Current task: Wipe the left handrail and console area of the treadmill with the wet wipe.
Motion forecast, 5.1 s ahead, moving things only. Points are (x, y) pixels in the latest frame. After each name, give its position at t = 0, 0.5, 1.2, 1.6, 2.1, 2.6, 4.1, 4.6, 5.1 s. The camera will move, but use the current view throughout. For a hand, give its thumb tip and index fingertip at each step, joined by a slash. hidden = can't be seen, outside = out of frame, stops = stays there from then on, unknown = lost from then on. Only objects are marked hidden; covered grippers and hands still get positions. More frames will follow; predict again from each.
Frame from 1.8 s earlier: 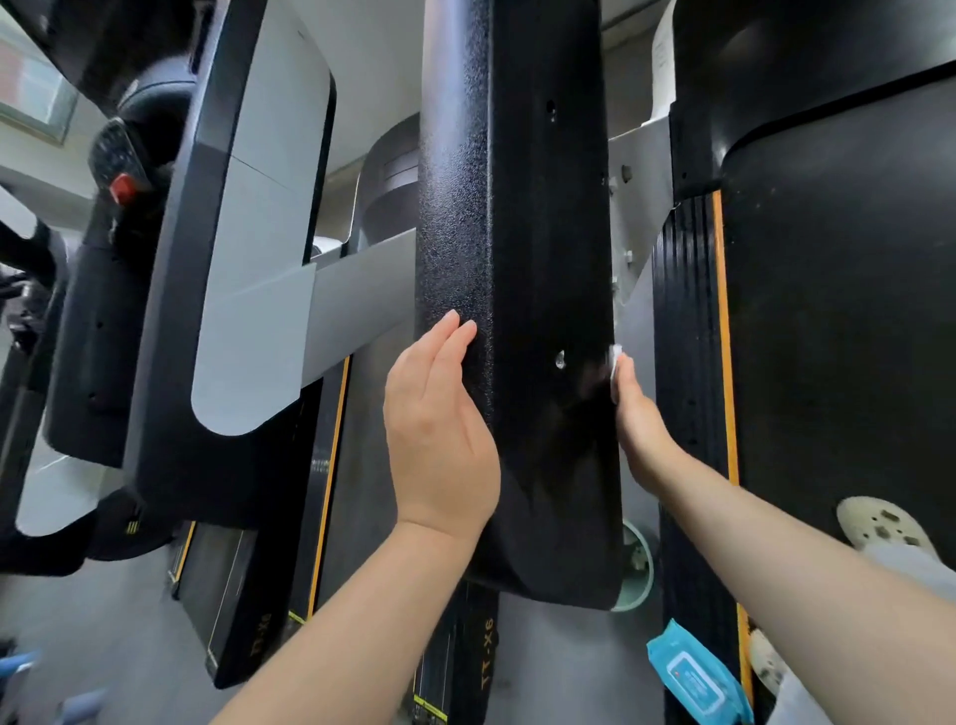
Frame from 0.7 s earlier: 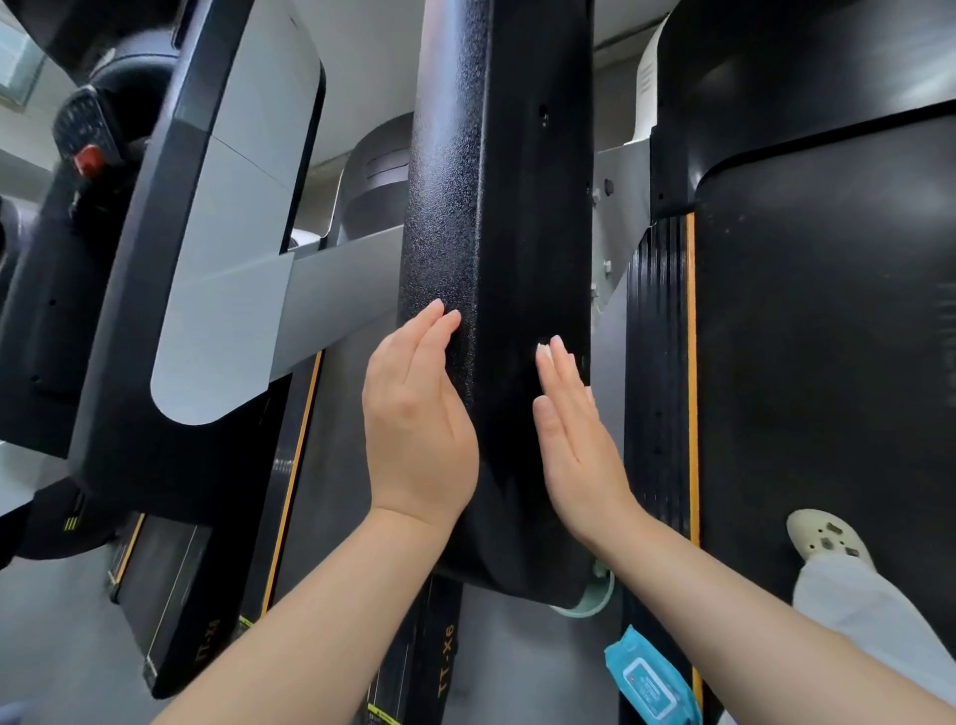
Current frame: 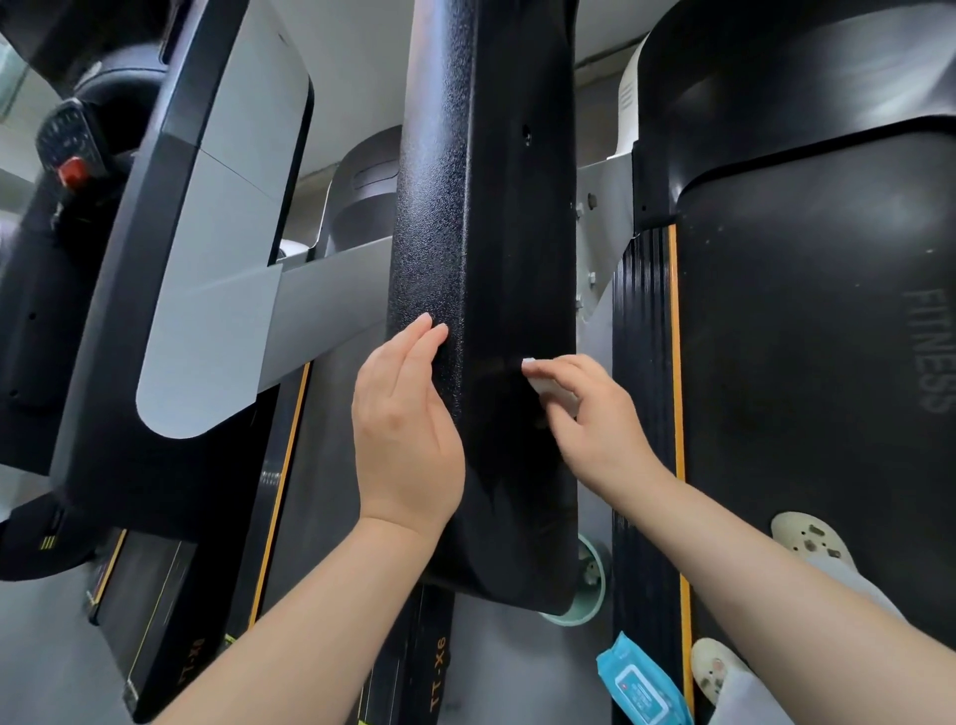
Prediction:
white wet wipe: (545, 383) (546, 391) (530, 369) (529, 370) (572, 390) (534, 361) (542, 405) (532, 443) (464, 426)
left hand: (415, 375)/(431, 323) (417, 373)/(432, 321) (420, 368)/(431, 321) (420, 367)/(432, 321) (418, 368)/(432, 319) (418, 366)/(429, 318) (424, 367)/(433, 314) (413, 451)/(421, 389) (413, 482)/(421, 423)
right hand: (553, 394)/(521, 367) (535, 400)/(526, 350) (530, 373)/(519, 361) (530, 372)/(515, 362) (581, 393)/(558, 375) (539, 369)/(530, 361) (525, 436)/(551, 382) (515, 473)/(540, 419) (445, 513)/(471, 406)

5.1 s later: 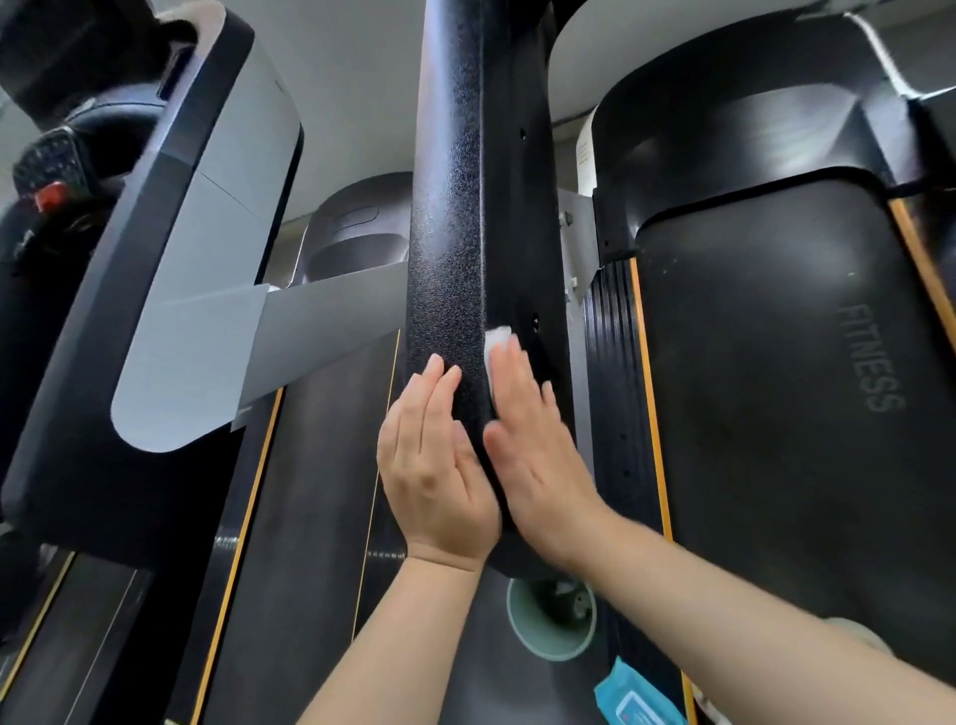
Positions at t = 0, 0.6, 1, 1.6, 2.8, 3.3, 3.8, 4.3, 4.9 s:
white wet wipe: (496, 347) (558, 458) (557, 424) (556, 445) (590, 418) (582, 417) (568, 502) (576, 462) (580, 462)
left hand: (445, 412)/(448, 363) (447, 424)/(443, 364) (462, 425)/(447, 364) stops
right hand: (486, 421)/(498, 338) (548, 503)/(555, 436) (551, 464)/(555, 405) (562, 491)/(547, 428) (587, 424)/(581, 404) (579, 424)/(576, 415) (556, 552)/(563, 485) (571, 475)/(577, 448) (580, 464)/(579, 448)

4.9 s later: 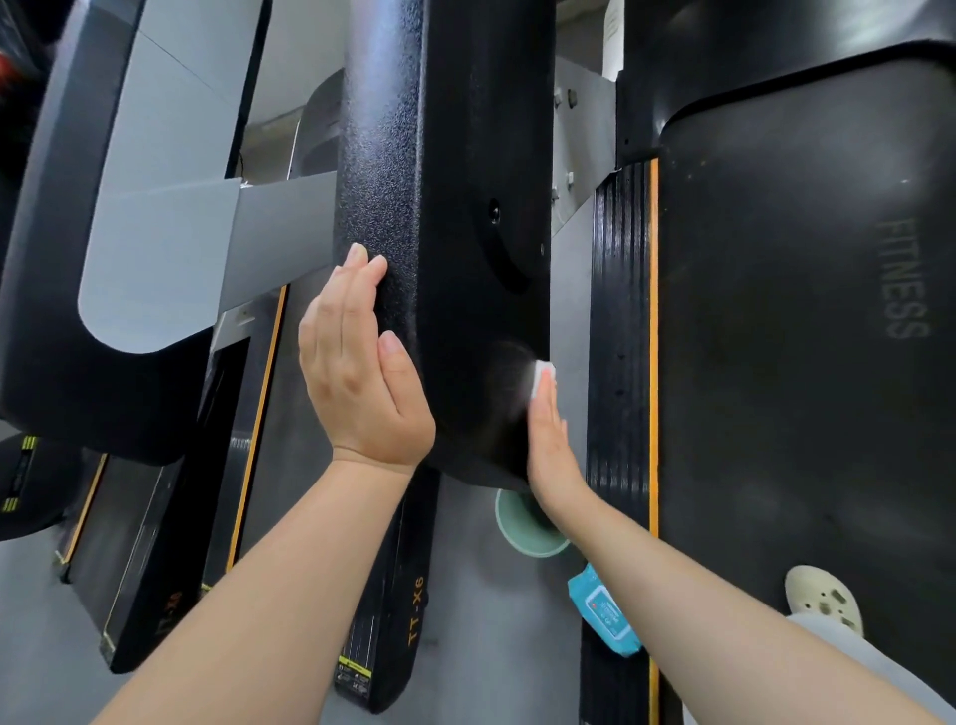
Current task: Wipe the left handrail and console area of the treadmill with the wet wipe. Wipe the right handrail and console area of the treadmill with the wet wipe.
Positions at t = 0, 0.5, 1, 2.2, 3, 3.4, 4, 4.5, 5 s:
white wet wipe: (541, 375) (535, 331) (484, 408) (333, 325) (334, 415) (334, 405) (346, 410) (457, 443) (357, 413)
left hand: (380, 324)/(373, 257) (382, 325)/(378, 260) (402, 329)/(404, 267) (308, 372)/(254, 322) (364, 451)/(334, 406) (357, 443)/(332, 387) (354, 447)/(349, 402) (445, 460)/(458, 434) (341, 443)/(375, 394)
right hand: (536, 376)/(545, 362) (529, 334)/(539, 315) (462, 446)/(496, 387) (325, 291)/(321, 317) (301, 282)/(312, 298) (313, 331)/(340, 331) (317, 348)/(352, 347) (333, 341)/(363, 346) (330, 346)/(367, 345)

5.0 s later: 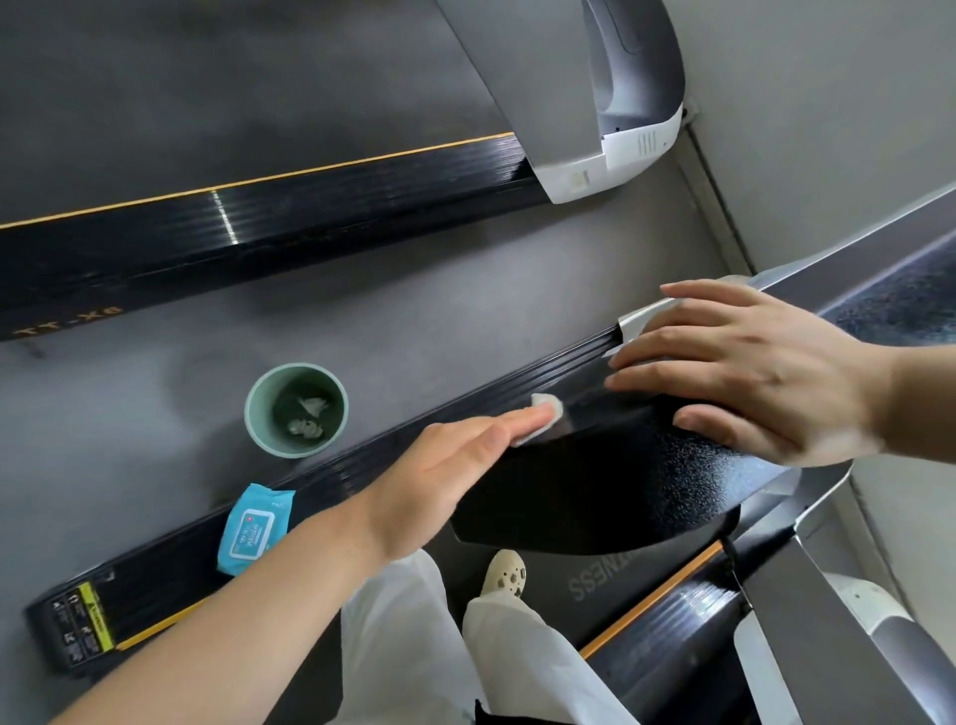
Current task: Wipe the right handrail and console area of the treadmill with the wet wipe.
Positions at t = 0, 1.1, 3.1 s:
white wet wipe: (542, 414) (577, 380) (718, 354)
left hand: (516, 427)/(556, 411) (564, 358)/(599, 373) (702, 357)/(725, 362)
right hand: (649, 396)/(602, 374) (739, 351)/(684, 318) (735, 357)/(681, 277)

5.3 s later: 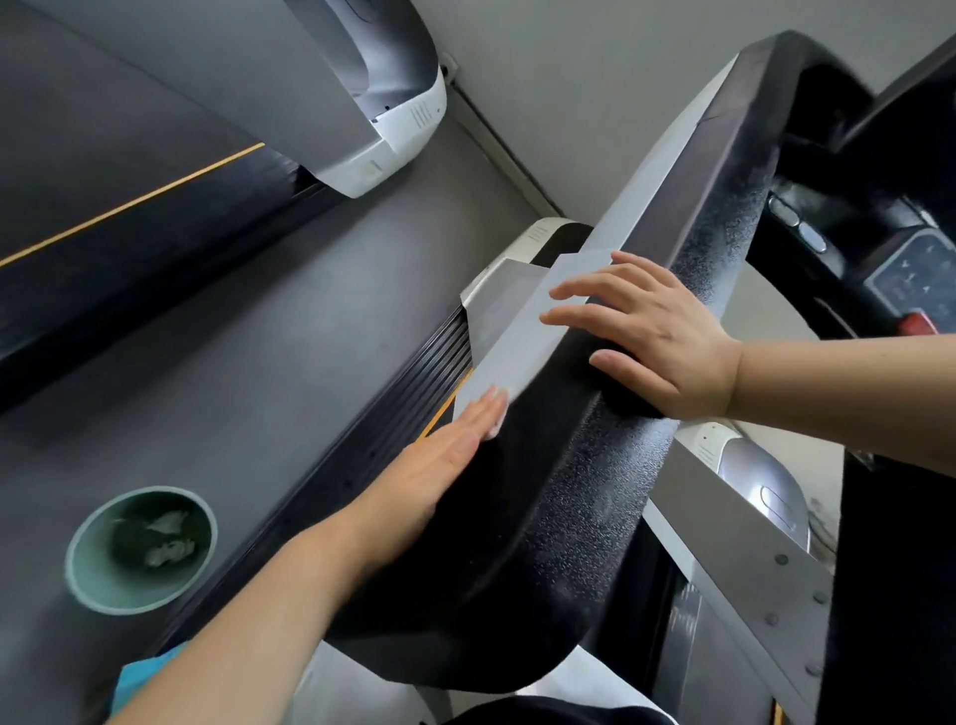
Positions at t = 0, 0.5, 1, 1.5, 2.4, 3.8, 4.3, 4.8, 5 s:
white wet wipe: (497, 417) (427, 441) (400, 481) (419, 536) (531, 395) (605, 310) (462, 389) (510, 353) (480, 364)
left hand: (491, 462)/(498, 413) (431, 445)/(445, 447) (389, 478)/(418, 478) (381, 613)/(435, 554) (526, 412)/(546, 368) (585, 338)/(615, 298) (459, 393)/(466, 389) (491, 372)/(523, 357) (490, 368)/(496, 364)
right hand: (576, 336)/(538, 309) (570, 342)/(534, 314) (574, 337)/(536, 308) (572, 343)/(535, 315) (592, 309)/(562, 281) (602, 277)/(561, 248) stops

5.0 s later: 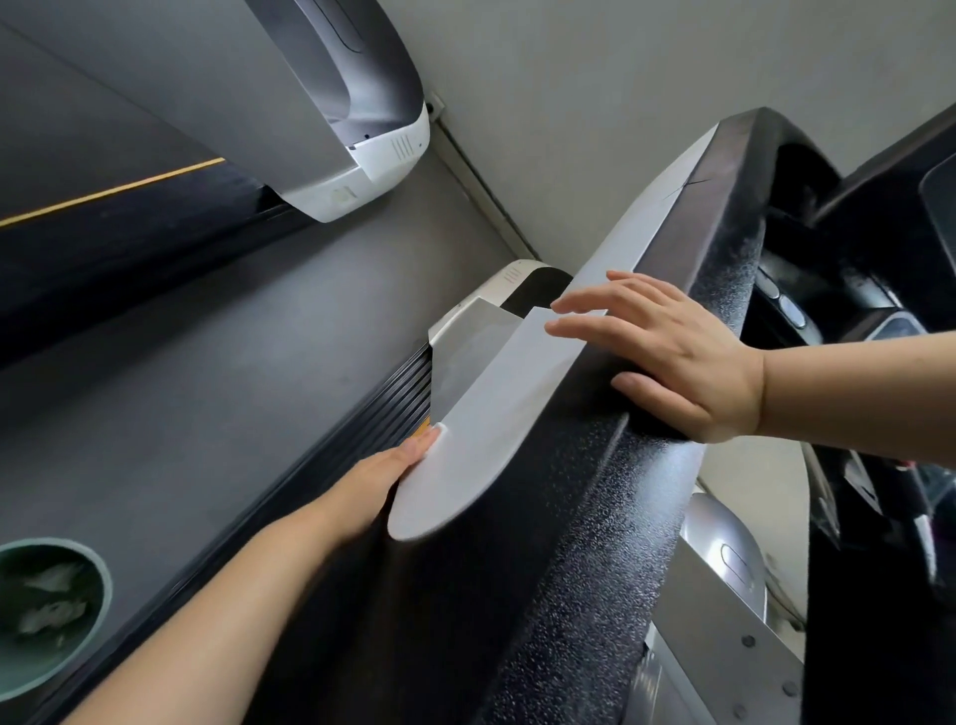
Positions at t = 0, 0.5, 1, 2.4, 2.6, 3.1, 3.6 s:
white wet wipe: (438, 433) (524, 389) (564, 351) (672, 346) (620, 313) (604, 293) (504, 350)
left hand: (448, 442)/(457, 432) (523, 395)/(534, 370) (558, 367)/(581, 348) (689, 402)/(689, 331) (608, 339)/(628, 295) (621, 298)/(617, 295) (501, 341)/(518, 357)
right hand: (591, 355)/(541, 314) (595, 358)/(542, 316) (638, 295)/(596, 270) (637, 281)/(584, 266) (641, 273)/(588, 249) stops

